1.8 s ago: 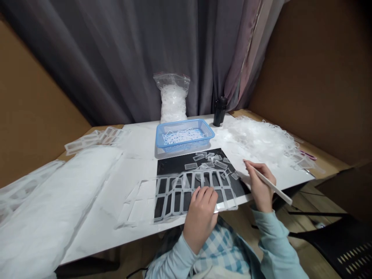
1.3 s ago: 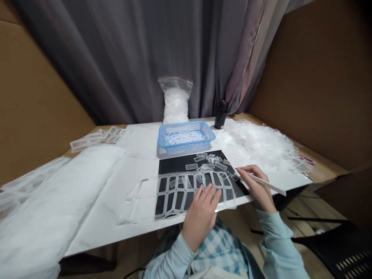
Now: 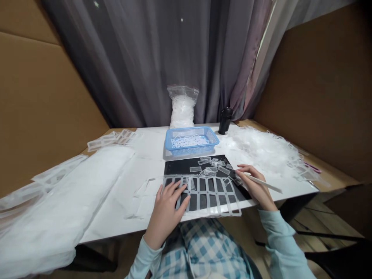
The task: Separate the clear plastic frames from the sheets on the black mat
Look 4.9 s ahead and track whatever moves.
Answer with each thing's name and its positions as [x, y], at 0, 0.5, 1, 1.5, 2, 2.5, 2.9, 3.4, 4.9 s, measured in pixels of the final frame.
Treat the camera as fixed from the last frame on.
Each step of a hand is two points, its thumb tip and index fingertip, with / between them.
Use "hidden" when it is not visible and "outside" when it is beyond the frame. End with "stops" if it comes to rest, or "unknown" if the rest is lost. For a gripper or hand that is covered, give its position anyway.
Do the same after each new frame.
white-handled craft knife: [259, 181] [263, 184] [264, 184] [255, 193] [255, 187] [264, 160] [193, 174] [194, 184] [204, 180]
clear plastic frame sheet: [201, 195] [202, 195] [206, 195] [201, 196] [204, 191] [212, 185] [210, 187] [207, 183] [211, 184]
thin clear plastic trim web: [144, 198] [144, 198] [144, 198] [150, 194] [155, 191] [242, 166] hidden hidden hidden
left hand: [187, 197]/[187, 186] [198, 195]/[194, 183] [198, 172]/[196, 162] [160, 194]/[161, 188] [140, 199]/[140, 194] [157, 185]/[159, 181] [229, 218]/[231, 208] [216, 216]/[226, 208] [216, 237]/[226, 245]
right hand: [238, 171]/[238, 174] [241, 172]/[241, 175] [242, 173]/[241, 176] [233, 193]/[236, 197] [238, 181]/[243, 187] [249, 163]/[252, 165] [179, 188]/[185, 185] [178, 183]/[178, 186] [191, 197]/[192, 197]

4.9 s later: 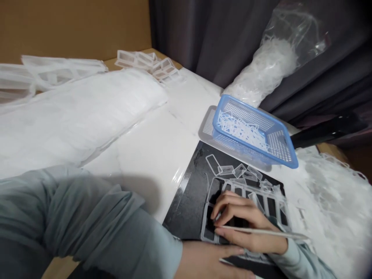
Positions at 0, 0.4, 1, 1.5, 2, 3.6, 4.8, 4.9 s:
white-handled craft knife: [259, 232] [260, 237] [265, 244] [269, 245] [269, 244] [277, 226] [269, 244] [270, 243]
clear plastic frame sheet: [244, 215] [245, 214] [244, 212] [244, 213] [245, 213] [250, 227] [247, 213] [247, 213]
left hand: outside outside outside outside outside [251, 209]/[234, 203] [209, 236]/[205, 233] [209, 237]/[207, 236]
right hand: [218, 234]/[220, 236] [224, 253]/[226, 252] [226, 253]/[222, 253] [227, 258]/[224, 254] [228, 258]/[222, 254] [225, 219]/[223, 217] [226, 246]/[225, 245] [228, 247]/[226, 244]

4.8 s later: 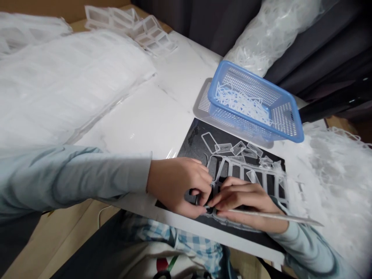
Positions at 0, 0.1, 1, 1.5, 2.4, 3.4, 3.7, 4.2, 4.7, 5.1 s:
white-handled craft knife: [264, 215] [265, 215] [267, 219] [270, 219] [266, 229] [332, 175] [298, 205] [274, 226] [265, 257] [265, 257]
left hand: [204, 210]/[200, 208] [204, 211]/[202, 210] [203, 221]/[201, 213] [203, 222]/[203, 219] [201, 220]/[198, 213] [206, 221]/[227, 170] [205, 219]/[214, 214] [198, 216]/[211, 219] [196, 212]/[208, 220] [195, 213]/[207, 220]
right hand: [221, 219]/[219, 217] [222, 219]/[220, 217] [225, 222]/[222, 222] [227, 224]/[224, 225] [225, 230]/[214, 226] [304, 153]/[312, 157] [242, 201]/[244, 202] [225, 219]/[225, 225] [221, 216]/[225, 231] [222, 214]/[224, 221]

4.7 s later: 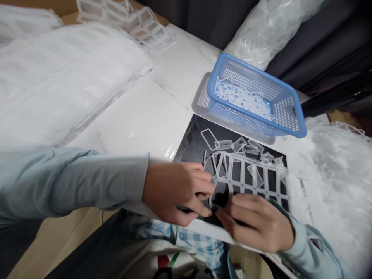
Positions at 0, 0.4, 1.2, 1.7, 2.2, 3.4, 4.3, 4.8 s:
white-handled craft knife: [267, 254] [267, 255] [280, 224] [273, 228] [269, 225] [262, 203] [258, 206] [300, 182]
clear plastic frame sheet: [245, 187] [245, 185] [247, 175] [247, 175] [246, 174] [244, 186] [244, 186] [242, 184]
left hand: [196, 210]/[209, 218] [196, 211]/[208, 218] [212, 195]/[209, 181] [214, 187]/[212, 189] [208, 190]/[209, 194] [210, 178]/[208, 172] [208, 172]/[201, 173] [198, 177]/[196, 176]
right hand: [222, 214]/[227, 229] [223, 212]/[225, 219] [231, 196]/[230, 199] [224, 198]/[225, 202] [229, 193]/[228, 195] [221, 187]/[225, 185] [219, 184]/[222, 187] [260, 153]/[266, 157]

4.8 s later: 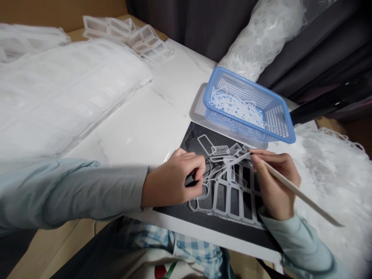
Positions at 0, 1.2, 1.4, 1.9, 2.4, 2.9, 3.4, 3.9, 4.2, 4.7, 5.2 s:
white-handled craft knife: [289, 185] [264, 205] [257, 210] [255, 214] [257, 222] [267, 217] [254, 220] [257, 218] [263, 220] [261, 218] [275, 207]
clear plastic frame sheet: [237, 188] [238, 192] [238, 193] [238, 193] stops
left hand: [195, 181]/[193, 180] [204, 184]/[200, 187] [204, 185]/[199, 188] [205, 185]/[201, 191] [209, 191]/[208, 196] [202, 188]/[200, 195] [205, 193]/[203, 201] [202, 196]/[200, 203] [197, 196]/[195, 202] [211, 192]/[206, 190] [205, 191]/[199, 198]
right hand: [253, 158]/[259, 162] [222, 191]/[227, 192] [215, 194]/[219, 195] [216, 194]/[218, 196] [217, 197]/[218, 200] [222, 194]/[228, 200] [213, 199]/[218, 203] [217, 195]/[219, 198] [222, 193]/[223, 197] [218, 194]/[221, 197] [234, 176]/[236, 179]

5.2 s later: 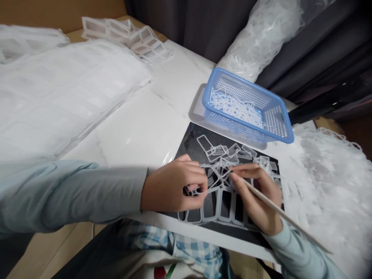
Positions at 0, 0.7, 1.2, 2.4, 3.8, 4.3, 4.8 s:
white-handled craft knife: [274, 207] [336, 189] [266, 216] [255, 216] [257, 196] [267, 198] [262, 206]
left hand: [204, 191]/[199, 198] [202, 188]/[196, 197] [205, 184]/[200, 191] [206, 185]/[201, 192] stops
right hand: [233, 176]/[236, 179] [300, 150]/[304, 157] [222, 199]/[223, 197] [214, 202]/[212, 198] [218, 206]/[216, 203] [221, 199]/[223, 197] [220, 200]/[221, 199]

